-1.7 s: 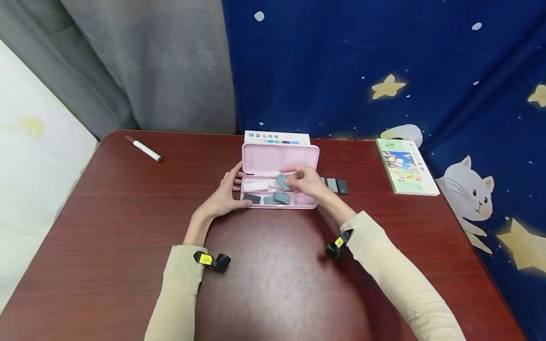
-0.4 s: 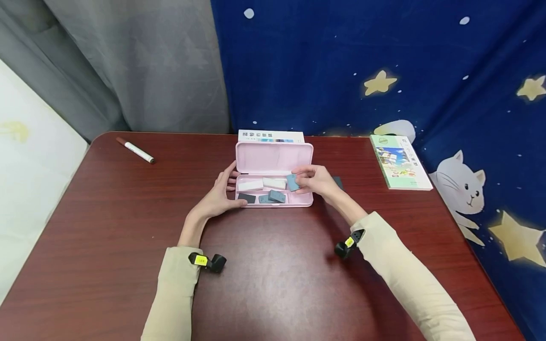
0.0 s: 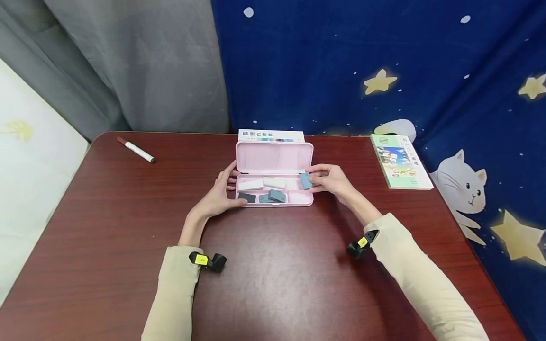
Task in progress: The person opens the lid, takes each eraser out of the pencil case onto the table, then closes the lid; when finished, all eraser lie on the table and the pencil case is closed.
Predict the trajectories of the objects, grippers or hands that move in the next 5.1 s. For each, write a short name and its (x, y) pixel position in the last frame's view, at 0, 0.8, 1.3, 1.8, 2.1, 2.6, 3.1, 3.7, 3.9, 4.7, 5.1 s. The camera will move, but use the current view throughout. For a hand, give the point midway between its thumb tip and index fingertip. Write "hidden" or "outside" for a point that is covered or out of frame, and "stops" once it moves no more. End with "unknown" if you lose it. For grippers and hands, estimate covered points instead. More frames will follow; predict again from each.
blue eraser: (305, 180) (334, 181) (346, 181) stops
right hand: (302, 175) (333, 176) (344, 175) (346, 177) (346, 178) (346, 178) (346, 178) (346, 178) (345, 179) (321, 176) (292, 180)

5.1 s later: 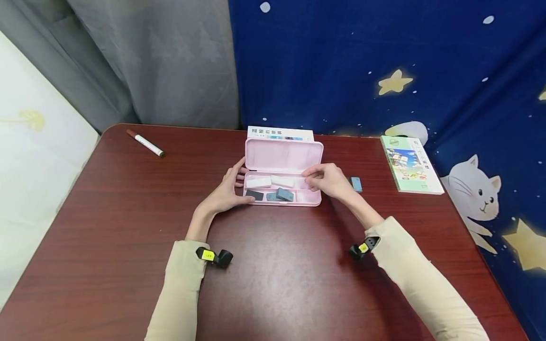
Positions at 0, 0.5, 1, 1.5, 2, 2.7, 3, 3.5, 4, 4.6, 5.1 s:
blue eraser: (285, 194) (285, 194) (283, 194) (283, 194) (284, 195) (287, 190) (288, 186) (290, 186) (294, 186) (302, 184) (320, 186)
right hand: (301, 179) (280, 187) (276, 193) (275, 194) (277, 193) (279, 184) (281, 180) (285, 181) (289, 181) (300, 179) (318, 180)

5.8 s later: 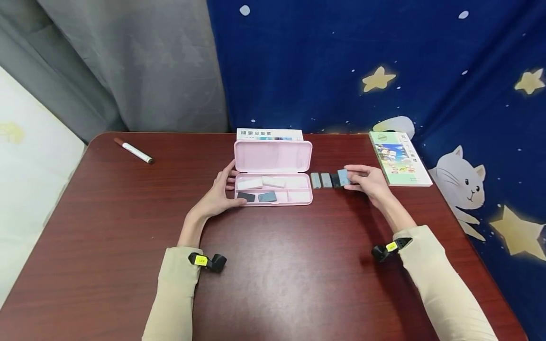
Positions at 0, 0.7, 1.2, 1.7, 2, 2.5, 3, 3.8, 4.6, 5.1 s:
blue eraser: (344, 177) (358, 179) stops
right hand: (342, 172) (358, 175) (356, 176) (356, 177) (355, 175) (356, 176) (357, 176) (307, 177) (270, 179) (267, 181)

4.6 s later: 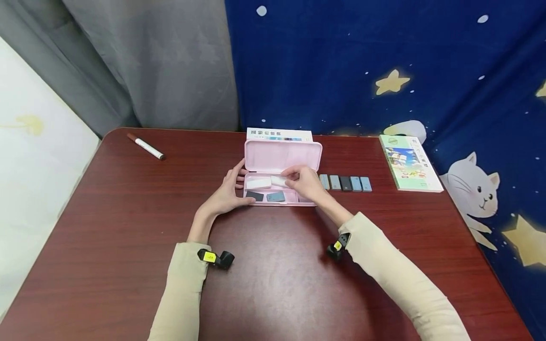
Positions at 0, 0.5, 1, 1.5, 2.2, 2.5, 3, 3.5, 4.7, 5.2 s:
white eraser: (281, 182) (280, 181) (280, 181) (280, 183) (284, 181) (290, 181) (297, 182) (310, 185) (330, 203) (329, 203)
right hand: (279, 179) (276, 181) (276, 181) (276, 181) (280, 178) (285, 175) (291, 175) (305, 178) (326, 196) (327, 198)

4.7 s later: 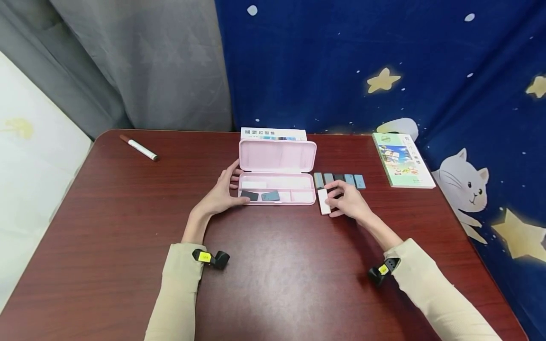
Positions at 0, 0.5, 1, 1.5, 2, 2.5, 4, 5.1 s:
right hand: (321, 195) (321, 196) (322, 197) (322, 196) (322, 196) (322, 196) (267, 188) (261, 196)

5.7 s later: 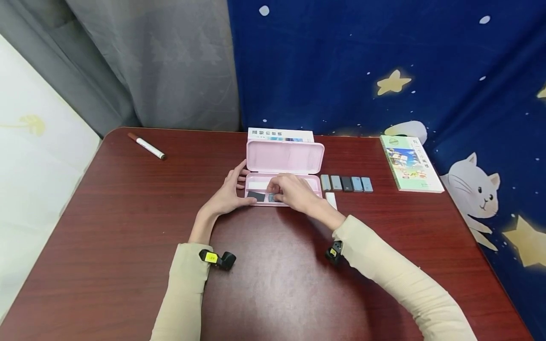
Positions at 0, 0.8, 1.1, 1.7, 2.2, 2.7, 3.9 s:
blue eraser: (275, 197) (275, 198) (279, 195) (283, 192) (291, 188) (304, 184) (341, 199)
right hand: (266, 196) (266, 196) (270, 190) (276, 186) (286, 181) (301, 178) (338, 194)

